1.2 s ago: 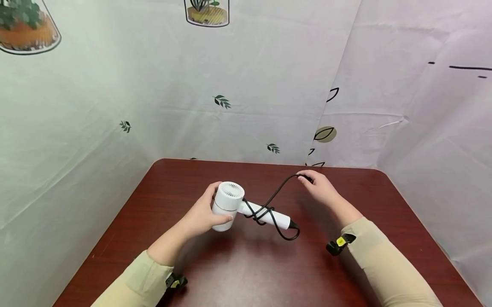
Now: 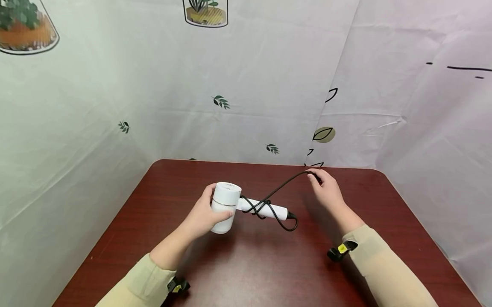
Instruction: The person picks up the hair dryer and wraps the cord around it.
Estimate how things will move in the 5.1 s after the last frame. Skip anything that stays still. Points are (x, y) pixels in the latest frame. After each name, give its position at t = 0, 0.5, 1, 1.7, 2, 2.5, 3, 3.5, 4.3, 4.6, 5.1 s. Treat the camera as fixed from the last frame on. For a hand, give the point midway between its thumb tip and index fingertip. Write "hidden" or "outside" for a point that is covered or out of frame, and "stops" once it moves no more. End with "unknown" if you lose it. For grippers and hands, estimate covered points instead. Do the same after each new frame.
white hair dryer with black cord: (239, 204) (236, 203) (235, 196) (236, 192) (234, 188) (227, 188) (227, 193) (229, 199) stops
left hand: (221, 200) (219, 200) (217, 195) (217, 191) (214, 189) (207, 190) (208, 193) (210, 198) stops
right hand: (306, 174) (311, 173) (300, 184) (281, 214) (274, 224) (276, 223) (282, 205) (284, 191) (277, 197) (276, 197) (276, 202)

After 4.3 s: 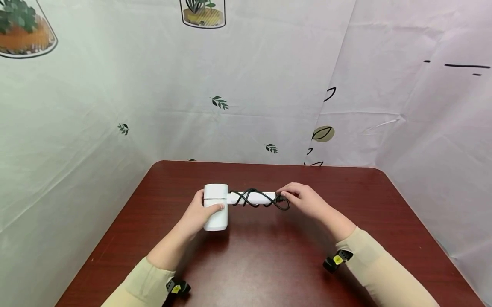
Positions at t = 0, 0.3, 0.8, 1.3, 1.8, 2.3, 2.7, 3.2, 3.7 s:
white hair dryer with black cord: (230, 199) (230, 198) (231, 197) (235, 198) (240, 200) (243, 199) stops
left hand: (211, 199) (212, 200) (212, 198) (217, 199) (227, 204) (227, 198) (227, 194) stops

